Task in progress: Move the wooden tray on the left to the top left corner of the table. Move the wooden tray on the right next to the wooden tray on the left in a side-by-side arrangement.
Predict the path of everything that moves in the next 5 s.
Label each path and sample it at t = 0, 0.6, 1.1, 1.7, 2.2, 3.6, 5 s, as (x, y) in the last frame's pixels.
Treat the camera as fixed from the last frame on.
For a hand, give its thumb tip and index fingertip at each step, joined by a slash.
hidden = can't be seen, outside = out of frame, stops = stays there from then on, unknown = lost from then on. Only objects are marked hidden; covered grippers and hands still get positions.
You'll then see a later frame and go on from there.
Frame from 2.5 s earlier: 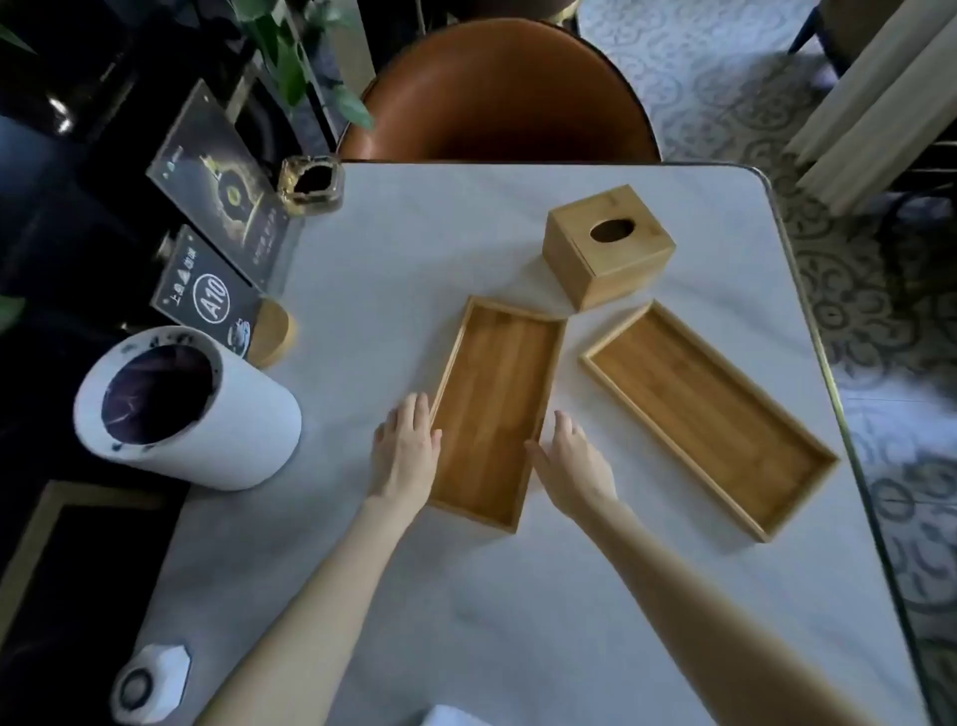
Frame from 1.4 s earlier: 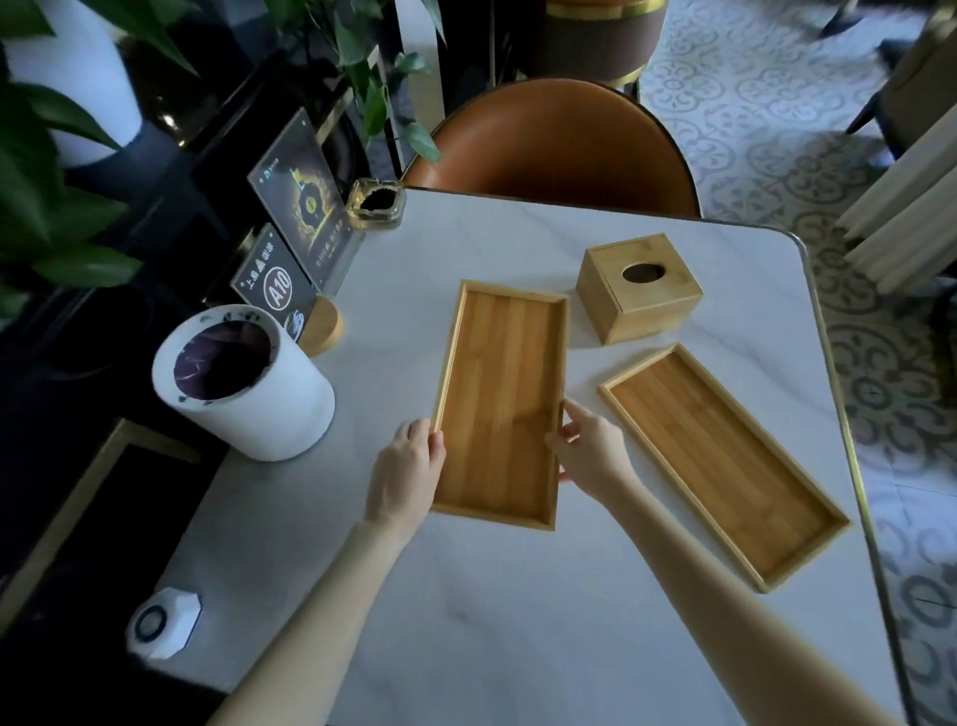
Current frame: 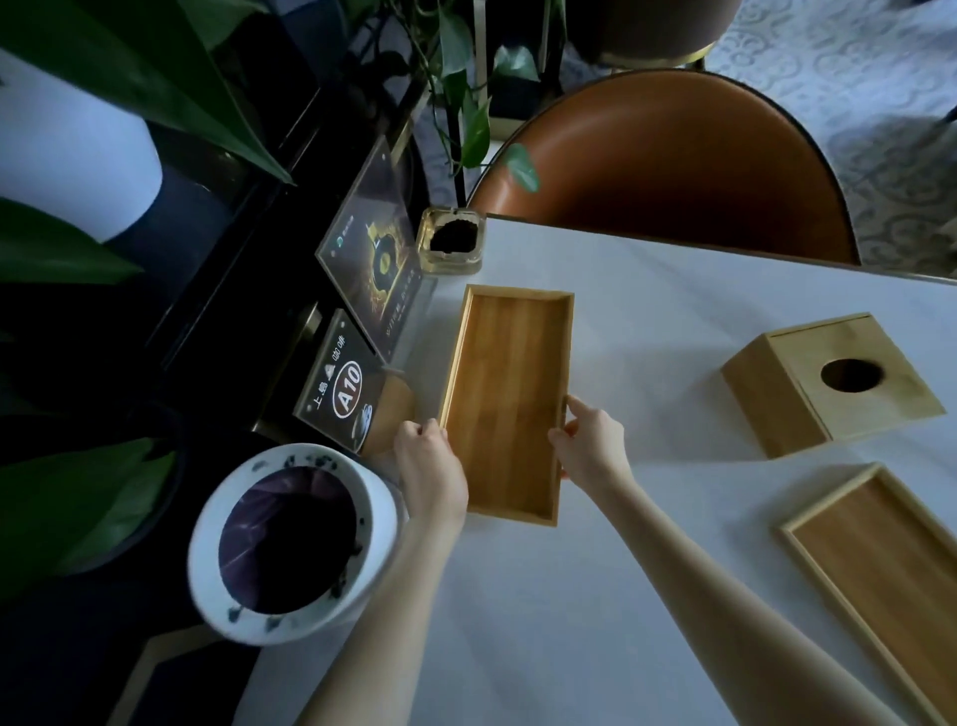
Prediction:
rectangular wooden tray: (507, 401) (496, 406) (489, 396) (485, 391) stops
rectangular wooden tray: (890, 584) (890, 584) (890, 584) (890, 584) (890, 584) (847, 602) (616, 426)
left hand: (434, 430)/(438, 431) (423, 446)/(429, 439) (437, 456)/(426, 418) (455, 447)/(428, 421) (539, 425)/(529, 441) (904, 687)/(881, 704) (577, 415)/(564, 428)
right hand: (566, 430)/(558, 387) (550, 433)/(555, 426) (541, 422)/(545, 407) (529, 417)/(540, 398) (616, 436)/(619, 439) outside (710, 448)/(692, 455)

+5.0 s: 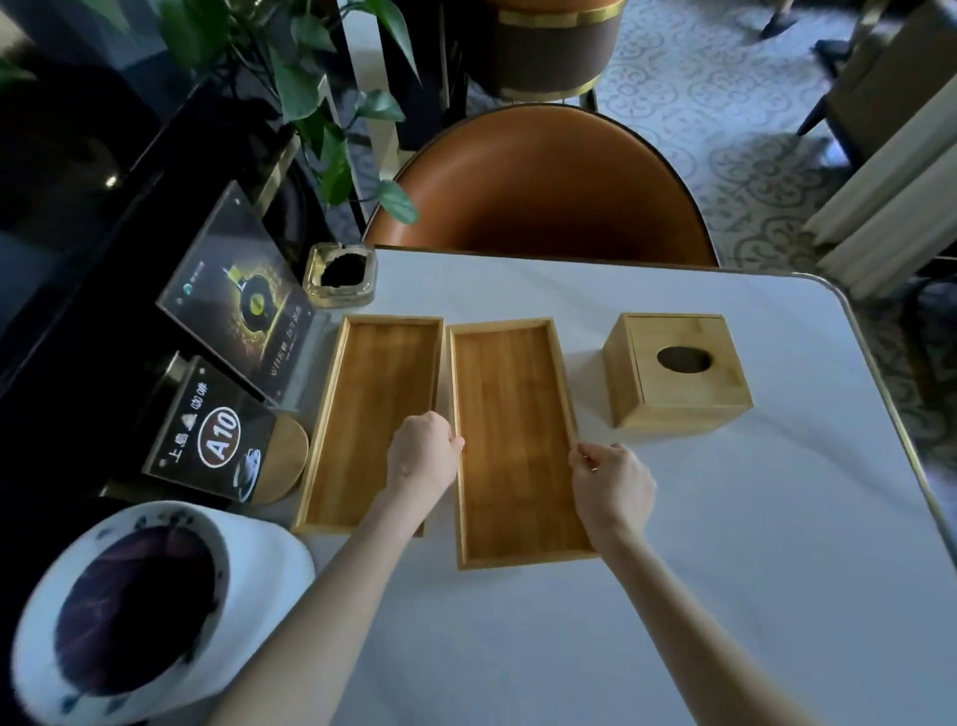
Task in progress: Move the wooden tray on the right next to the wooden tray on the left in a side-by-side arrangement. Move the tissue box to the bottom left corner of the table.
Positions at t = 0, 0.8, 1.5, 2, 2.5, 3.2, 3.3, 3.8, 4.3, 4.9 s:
rectangular wooden tray: (516, 437) (503, 432) (500, 423) stops
wooden tissue box: (676, 373) (676, 373) (676, 373) (676, 373) (676, 373) (676, 373) (676, 373) (676, 373) (679, 372) (714, 414)
left hand: (463, 432)/(454, 446) (452, 430)/(449, 411) (436, 481)/(435, 456) (421, 529)/(418, 503) (422, 524)/(419, 516) (430, 499)/(417, 508) (448, 466)/(430, 485) (651, 372)/(609, 348) (659, 376)/(655, 408) (705, 447)/(699, 504)
right hand: (586, 447)/(574, 456) (559, 444)/(560, 442) (556, 436)/(557, 438) (550, 442)/(553, 441) (549, 443)/(551, 448) (561, 459)/(563, 472) (560, 455)/(559, 468) (752, 318)/(742, 302) (725, 347)/(719, 387) (773, 372)/(742, 413)

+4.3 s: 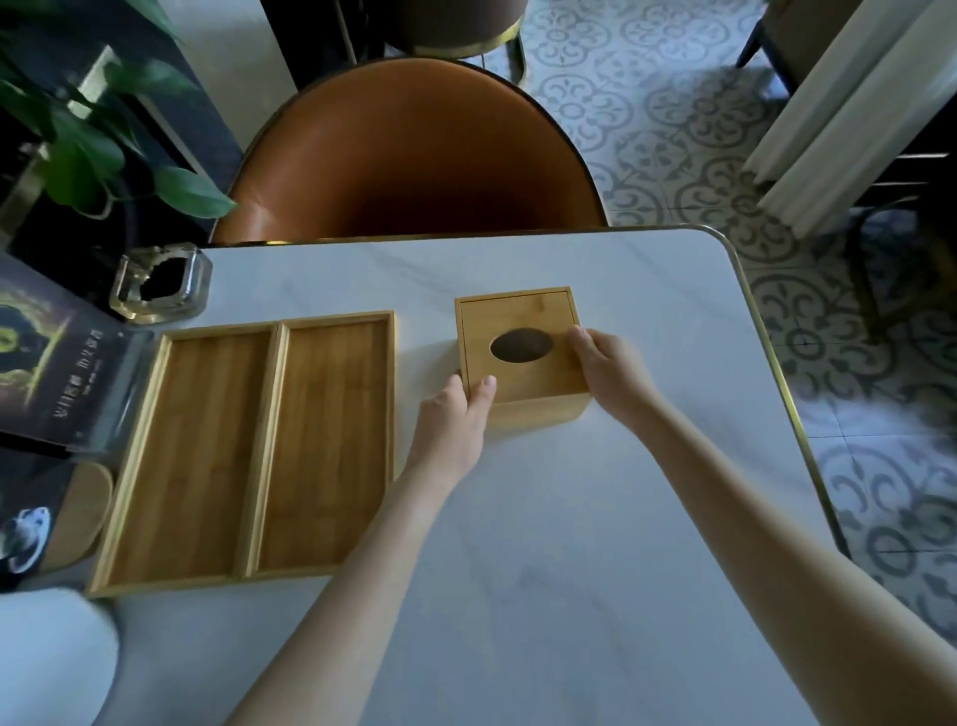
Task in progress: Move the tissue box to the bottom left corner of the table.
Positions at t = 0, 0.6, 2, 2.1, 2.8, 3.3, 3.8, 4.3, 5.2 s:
wooden tissue box: (522, 359) (493, 427) outside outside outside outside outside outside outside
left hand: (488, 370)/(477, 409) (459, 475)/(428, 558) outside outside outside outside outside outside outside
right hand: (574, 324)/(572, 369) (567, 363)/(555, 410) outside outside outside outside outside outside outside

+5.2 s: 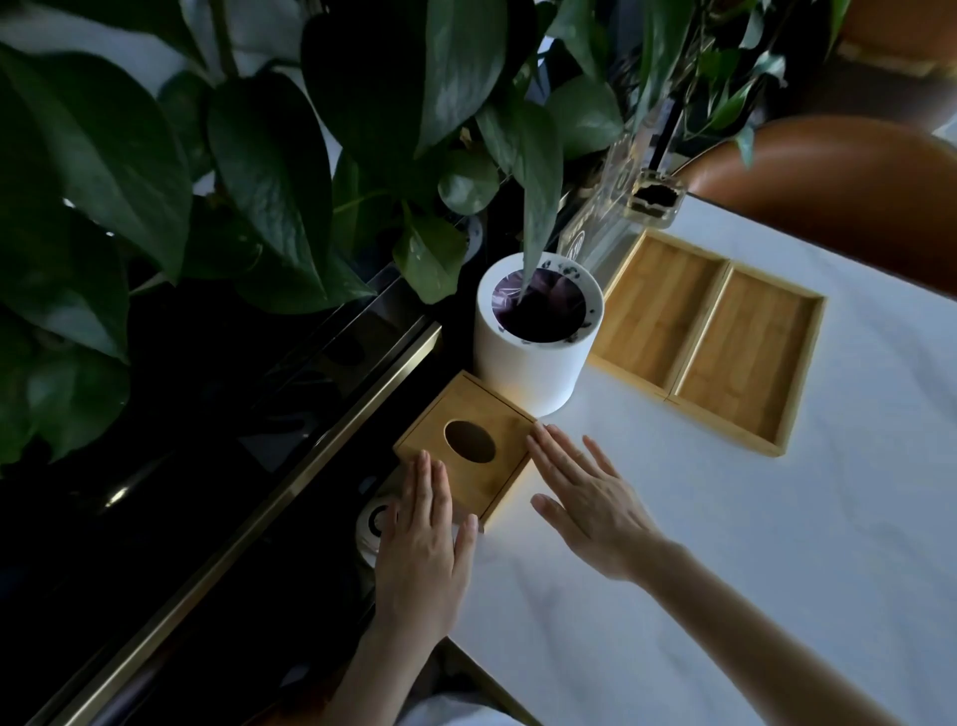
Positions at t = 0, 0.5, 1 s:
wooden tissue box: (470, 445) (463, 430) (460, 426)
left hand: (466, 498)/(445, 498) (464, 503)/(431, 439) (462, 495)/(429, 433)
right hand: (536, 493)/(527, 429) (523, 476)/(518, 415) (518, 472)/(516, 411)

